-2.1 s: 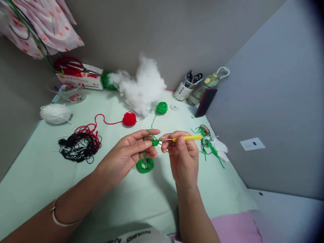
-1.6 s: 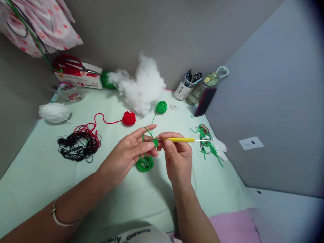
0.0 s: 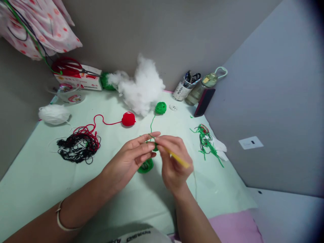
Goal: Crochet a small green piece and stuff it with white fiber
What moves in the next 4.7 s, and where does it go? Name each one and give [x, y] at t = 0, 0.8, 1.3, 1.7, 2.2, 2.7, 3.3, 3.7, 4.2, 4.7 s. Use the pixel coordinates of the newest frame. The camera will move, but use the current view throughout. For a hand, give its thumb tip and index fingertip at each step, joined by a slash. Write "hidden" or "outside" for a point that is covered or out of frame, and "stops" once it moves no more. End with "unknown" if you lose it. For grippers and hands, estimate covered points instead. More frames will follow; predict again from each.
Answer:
yellow-handled crochet hook: [179, 160] [193, 151] [188, 163] [190, 140] [194, 149] [193, 162] [176, 164] [190, 149] [175, 163] [187, 138]
small green crochet piece: [155, 146] [153, 144] [156, 143] [156, 145] [152, 144] [152, 143] [151, 142] [148, 139] [153, 147] [155, 144]
left hand: [157, 140]/[159, 131] [155, 142]/[156, 128] [157, 144]/[154, 125] [157, 142]/[157, 127] [154, 140]/[154, 126] [152, 142]/[149, 124] [154, 143]/[151, 125] [152, 137]/[152, 125] [154, 140]/[157, 132] [157, 140]/[158, 131]
right hand: [164, 145]/[158, 141] [173, 146]/[165, 143] [164, 148]/[158, 142] [177, 139]/[169, 139] [175, 145]/[167, 143] [168, 153]/[161, 149] [158, 149]/[150, 147] [170, 144]/[163, 140] [163, 147]/[156, 141] [173, 137]/[166, 138]

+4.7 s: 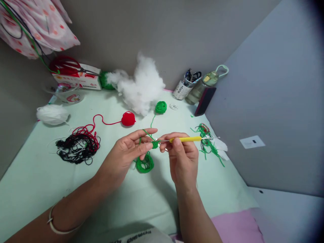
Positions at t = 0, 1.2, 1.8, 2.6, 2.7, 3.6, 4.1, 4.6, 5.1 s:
yellow-handled crochet hook: [187, 139] [190, 147] [184, 148] [178, 171] [165, 175] [188, 148] [191, 156] [194, 147] [188, 167]
left hand: [157, 141]/[157, 131] [154, 142]/[157, 130] [157, 142]/[158, 130] [155, 146]/[154, 129] [156, 145]/[156, 129] [157, 145]/[159, 131] [152, 144]/[153, 130] [154, 146]/[153, 127] [151, 146]/[155, 128]
right hand: [174, 138]/[166, 138] [172, 143]/[164, 143] [169, 142]/[163, 141] [160, 152]/[152, 147] [158, 152]/[150, 146] [171, 142]/[164, 142] [169, 150]/[161, 147] [177, 143]/[169, 143] [165, 155]/[157, 152]

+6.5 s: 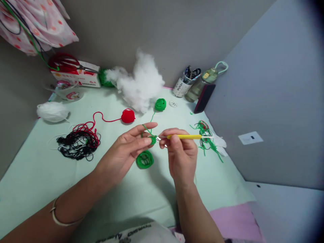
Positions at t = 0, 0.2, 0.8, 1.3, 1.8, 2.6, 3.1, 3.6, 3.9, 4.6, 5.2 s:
yellow-handled crochet hook: [186, 136] [186, 136] [194, 147] [191, 155] [177, 165] [183, 142] [190, 149] [190, 140] [177, 155] [187, 137] [192, 147]
right hand: [173, 134]/[167, 134] [171, 134]/[165, 134] [171, 144]/[164, 141] [167, 147]/[160, 143] [161, 147]/[153, 142] [168, 137]/[161, 136] [167, 144]/[159, 140] [173, 137]/[165, 136] [159, 144]/[151, 137] [172, 135]/[164, 135] [170, 144]/[161, 140]

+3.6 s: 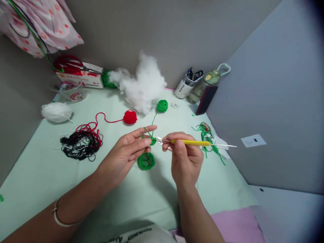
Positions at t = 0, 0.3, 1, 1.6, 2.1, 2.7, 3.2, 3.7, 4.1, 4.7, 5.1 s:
yellow-handled crochet hook: [193, 142] [180, 157] [190, 140] [195, 150] [193, 144] [187, 140] [193, 139] [166, 176] [191, 144] [170, 163] [188, 140]
right hand: [176, 139]/[168, 138] [161, 146]/[154, 139] [175, 138]/[167, 137] [173, 146]/[164, 142] [176, 141]/[168, 140] [174, 138]/[166, 138] [177, 139]/[169, 140] [157, 150]/[150, 146] [175, 139]/[169, 138] [160, 147]/[152, 141] [172, 137]/[165, 137]

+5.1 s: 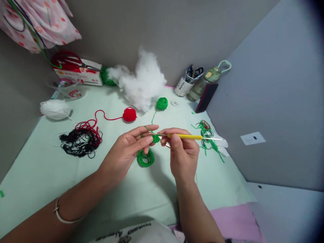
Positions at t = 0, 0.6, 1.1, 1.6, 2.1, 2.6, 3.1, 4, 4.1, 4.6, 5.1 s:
yellow-handled crochet hook: [187, 136] [194, 139] [173, 170] [188, 139] [186, 135] [190, 136] [183, 140] [184, 139] [185, 141] [191, 135] [192, 153]
left hand: [157, 137]/[158, 128] [155, 139]/[155, 126] [154, 141]/[152, 121] [154, 135]/[156, 124] [154, 135]/[157, 126] [154, 138]/[157, 123] [156, 138]/[156, 123] [156, 137]/[156, 121] [157, 139]/[157, 122] [155, 140]/[155, 125] [152, 138]/[152, 124]
right hand: [171, 133]/[164, 133] [177, 137]/[168, 137] [156, 148]/[148, 142] [172, 135]/[165, 136] [173, 133]/[166, 134] [176, 134]/[169, 134] [167, 137]/[159, 134] [170, 136]/[163, 135] [168, 135]/[162, 134] [178, 133]/[169, 136] [169, 145]/[160, 143]

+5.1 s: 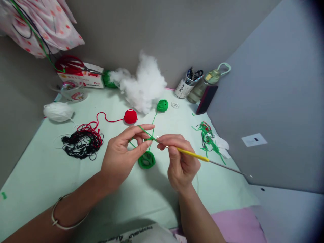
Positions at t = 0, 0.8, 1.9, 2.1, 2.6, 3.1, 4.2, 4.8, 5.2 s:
yellow-handled crochet hook: [192, 155] [183, 159] [186, 136] [189, 135] [159, 165] [168, 162] [164, 166] [175, 160] [187, 138]
left hand: [153, 139]/[153, 126] [154, 137]/[158, 128] [156, 138]/[157, 126] [155, 140]/[157, 127] [154, 139]/[154, 125] [156, 139]/[156, 126] [156, 140]/[155, 126] [155, 136]/[159, 130] [157, 139]/[159, 129]
right hand: [170, 147]/[160, 144] [163, 146]/[156, 140] [174, 134]/[167, 135] [178, 134]/[169, 137] [157, 147]/[148, 142] [158, 145]/[151, 138] [157, 147]/[150, 141] [163, 145]/[156, 140] [170, 135]/[163, 135]

